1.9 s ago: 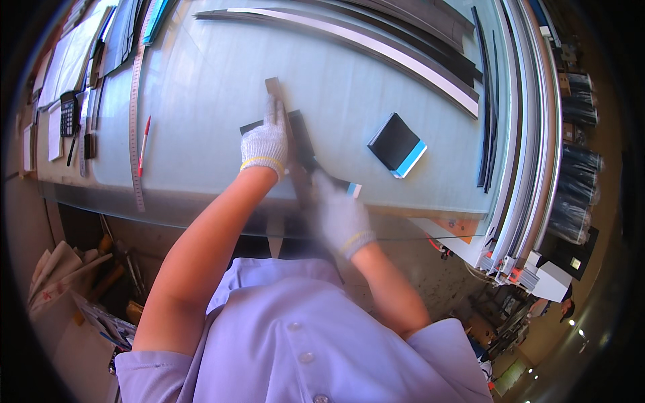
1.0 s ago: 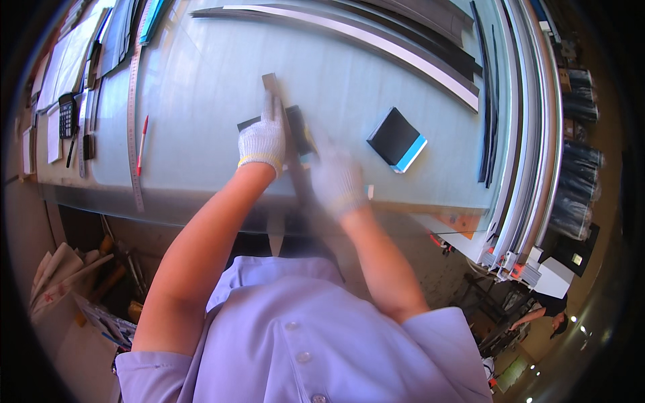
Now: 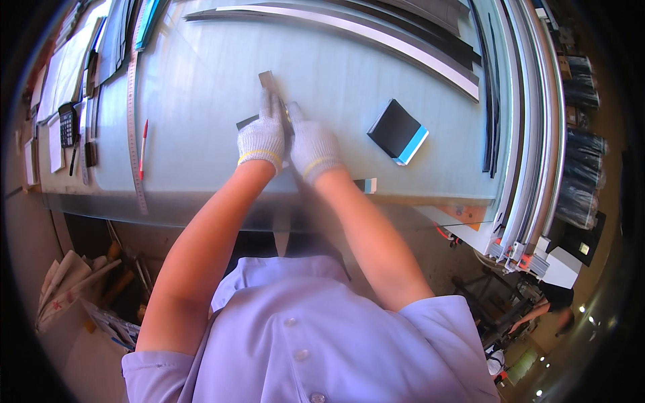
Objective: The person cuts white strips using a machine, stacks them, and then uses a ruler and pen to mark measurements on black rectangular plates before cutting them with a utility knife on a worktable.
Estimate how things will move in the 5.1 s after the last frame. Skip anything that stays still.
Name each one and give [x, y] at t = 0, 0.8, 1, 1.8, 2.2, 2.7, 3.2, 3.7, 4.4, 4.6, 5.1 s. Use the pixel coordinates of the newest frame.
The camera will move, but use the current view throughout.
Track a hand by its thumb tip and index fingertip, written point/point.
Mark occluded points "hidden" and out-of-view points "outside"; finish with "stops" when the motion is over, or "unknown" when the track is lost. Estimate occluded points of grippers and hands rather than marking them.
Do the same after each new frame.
yellow and black utility knife: hidden [426, 188] [426, 202] stops
red and white pen: [143, 149] [143, 149] [143, 149] [143, 149] [143, 149] [143, 149] [143, 149] [143, 149] [143, 149] [147, 143] [171, 168]
bunch of narrow black and white offcut strips: [358, 185] [358, 185] [358, 185] [359, 183] [356, 212] [279, 277] [247, 350] hidden hidden hidden hidden
left hand: [274, 139]/[272, 94] [284, 155]/[271, 92] [297, 131]/[289, 87] [324, 176]/[335, 160] [275, 203]/[274, 184] [306, 254]/[303, 239] [245, 327]/[244, 320] [251, 332]/[254, 330] [186, 203]/[180, 196] [156, 160]/[149, 149] [179, 177]/[179, 173]
right hand: [298, 135]/[296, 106] [412, 197]/[430, 185] [376, 199]/[394, 184] [359, 180]/[366, 177] [350, 222]/[354, 214] [306, 232]/[298, 218] [242, 319]/[236, 312] [256, 306]/[252, 296] [326, 206]/[321, 198] [315, 194]/[312, 184] [193, 171]/[177, 155]

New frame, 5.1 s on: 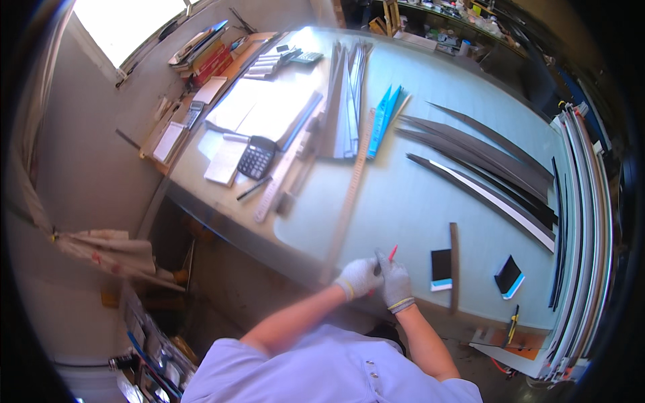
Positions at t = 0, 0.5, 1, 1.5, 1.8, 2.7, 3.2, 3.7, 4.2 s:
flat metal straightedge bar: [455, 268] [455, 268] [455, 268] [455, 268] [455, 268] [476, 231] [481, 238] stops
red and white pen: [389, 261] [354, 201] [361, 202] [332, 199] [434, 279] [485, 258] [420, 271] [450, 308] [508, 338]
long steel ruler: [356, 183] [352, 183] [358, 184] [391, 156] [388, 168] [388, 173] [392, 176] [472, 305] [465, 254]
small stack of black plates with blue and white edge: [441, 269] [441, 269] [441, 269] [441, 269] [441, 269] [441, 269] [413, 264] stops
left hand: [380, 270]/[374, 267] [296, 239]/[297, 238] [298, 239]/[300, 239] [314, 232]/[310, 223] [316, 234]/[312, 234] [334, 244]/[324, 244] [334, 246]/[326, 245] [379, 285]/[380, 278] [376, 272]/[372, 267]
right hand: [385, 270]/[382, 254] [355, 207]/[365, 202] [365, 200]/[366, 203] [345, 194]/[345, 197] [433, 274]/[433, 275] [475, 258]/[482, 257] [409, 275]/[416, 263] [437, 309]/[438, 295] [504, 332]/[510, 332]

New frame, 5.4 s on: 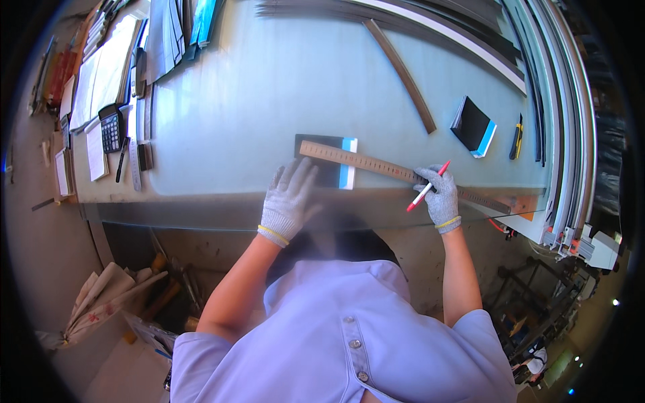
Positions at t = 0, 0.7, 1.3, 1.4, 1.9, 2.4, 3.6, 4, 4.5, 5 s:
red and white pen: [428, 186] [427, 177] [426, 185] [418, 186] [389, 174] [374, 175] [368, 185] [366, 184] [367, 184] [362, 201]
long steel ruler: [413, 176] [413, 170] [409, 167] [407, 166] [403, 167] [405, 167] [403, 183] [403, 176] stops
left hand: [318, 205]/[313, 166] [321, 201]/[315, 171] [322, 201]/[315, 172] [322, 200]/[315, 171] [320, 200]/[314, 171] [313, 220]/[318, 192] [320, 212]/[319, 181] stops
right hand: [422, 188]/[420, 171] [417, 180]/[417, 163] [411, 172]/[418, 162] [401, 168]/[400, 158] [366, 154]/[369, 147] [369, 169]/[366, 152] [367, 178]/[362, 170] [365, 175]/[360, 168] [367, 177]/[358, 166] [343, 185]/[343, 177]

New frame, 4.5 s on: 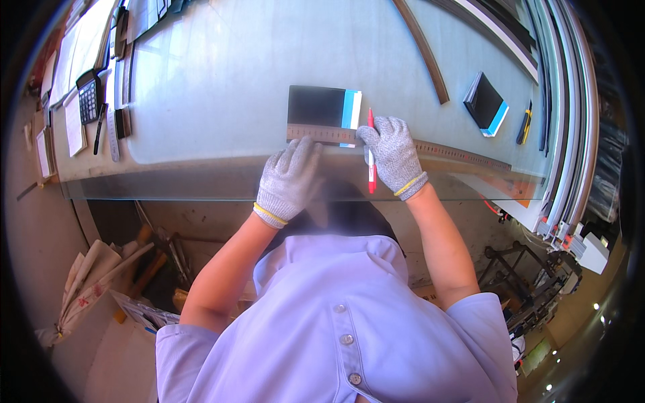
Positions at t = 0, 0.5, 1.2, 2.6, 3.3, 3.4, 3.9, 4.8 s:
flat metal straightedge bar: [423, 44] [423, 44] [423, 44] [423, 44] [423, 44] [423, 44] [442, 28] [473, 47]
red and white pen: [371, 151] [367, 170] [362, 165] [412, 144] [451, 173] [475, 171] [519, 193] [513, 162]
long steel ruler: [412, 146] [408, 145] [408, 144] [418, 140] [458, 163] [465, 152] [512, 162] [505, 139]
small stack of black plates with blue and white edge: [324, 116] [324, 116] [324, 116] [325, 115] [264, 97] stops
left hand: [317, 180]/[318, 145] [316, 180]/[314, 143] [315, 179]/[313, 143] [345, 162]/[359, 127] [344, 101]/[348, 83] [364, 97]/[372, 63] [444, 65]/[443, 35] [457, 119]/[473, 99]
right hand: [371, 143]/[363, 130] [346, 152]/[346, 142] [338, 151]/[342, 148] [401, 130]/[407, 119] [443, 162]/[448, 145] [469, 165]/[475, 149] [517, 187]/[520, 177] [509, 160]/[514, 147]

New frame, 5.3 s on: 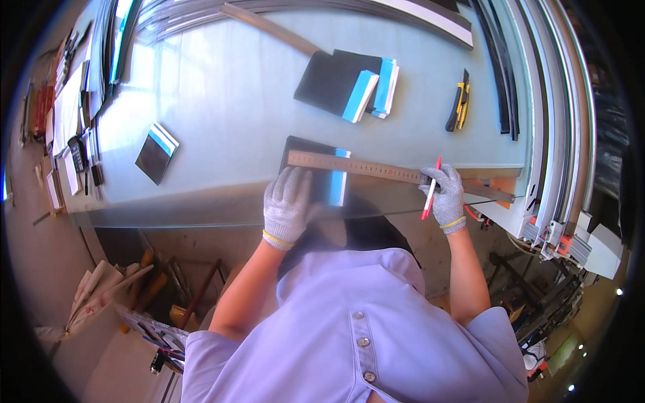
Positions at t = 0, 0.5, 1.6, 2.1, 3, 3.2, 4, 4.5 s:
red and white pen: [431, 188] [427, 191] [428, 183] [424, 192] [425, 186] [425, 186] [351, 204] [368, 196]
stack of black plates with blue and white edge: [314, 172] [311, 170] [312, 156] stops
left hand: [318, 204]/[308, 172] [314, 200]/[307, 174] [315, 189]/[309, 164] [313, 214]/[311, 184] [312, 212]/[312, 184] stops
right hand: [423, 188]/[426, 171] [421, 190]/[422, 173] [423, 181]/[423, 167] [423, 192]/[421, 177] [424, 186]/[422, 172] [423, 185]/[422, 170] [331, 195]/[334, 189] [346, 190]/[349, 181]

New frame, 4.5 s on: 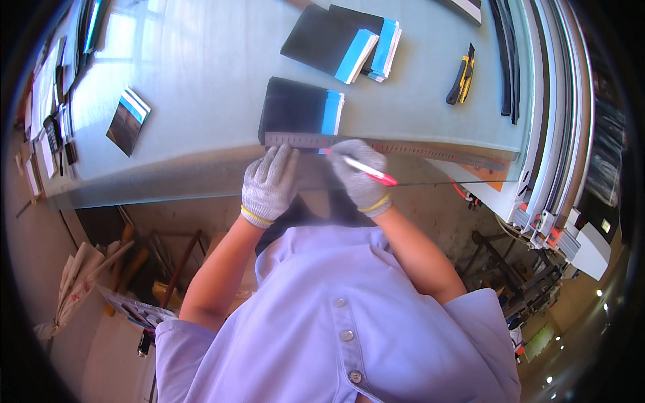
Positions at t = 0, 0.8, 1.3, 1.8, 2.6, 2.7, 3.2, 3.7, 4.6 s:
red and white pen: [359, 166] [449, 194] [458, 176] [443, 178] [425, 166] [427, 161] [427, 161] [426, 160] [323, 166]
long steel ruler: [396, 148] [445, 160] [459, 123] [423, 114] [394, 147] [394, 143] stops
stack of black plates with blue and white edge: [301, 114] [302, 116] [195, 55] stops
stack of black plates with blue and white edge: [329, 44] [329, 44] [329, 44] [312, 77] [287, 112] stops
left hand: [295, 178]/[295, 150] [323, 163]/[337, 136] [258, 53]/[241, 29] [280, 86]/[275, 93] [288, 179]/[277, 143] stops
right hand: [335, 158]/[338, 149] [449, 179]/[451, 170] [452, 158]/[461, 152] [433, 163]/[445, 147] [423, 161]/[424, 145] [425, 157]/[426, 141] [427, 155]/[426, 138] [425, 155]/[425, 139] [302, 155]/[304, 150]

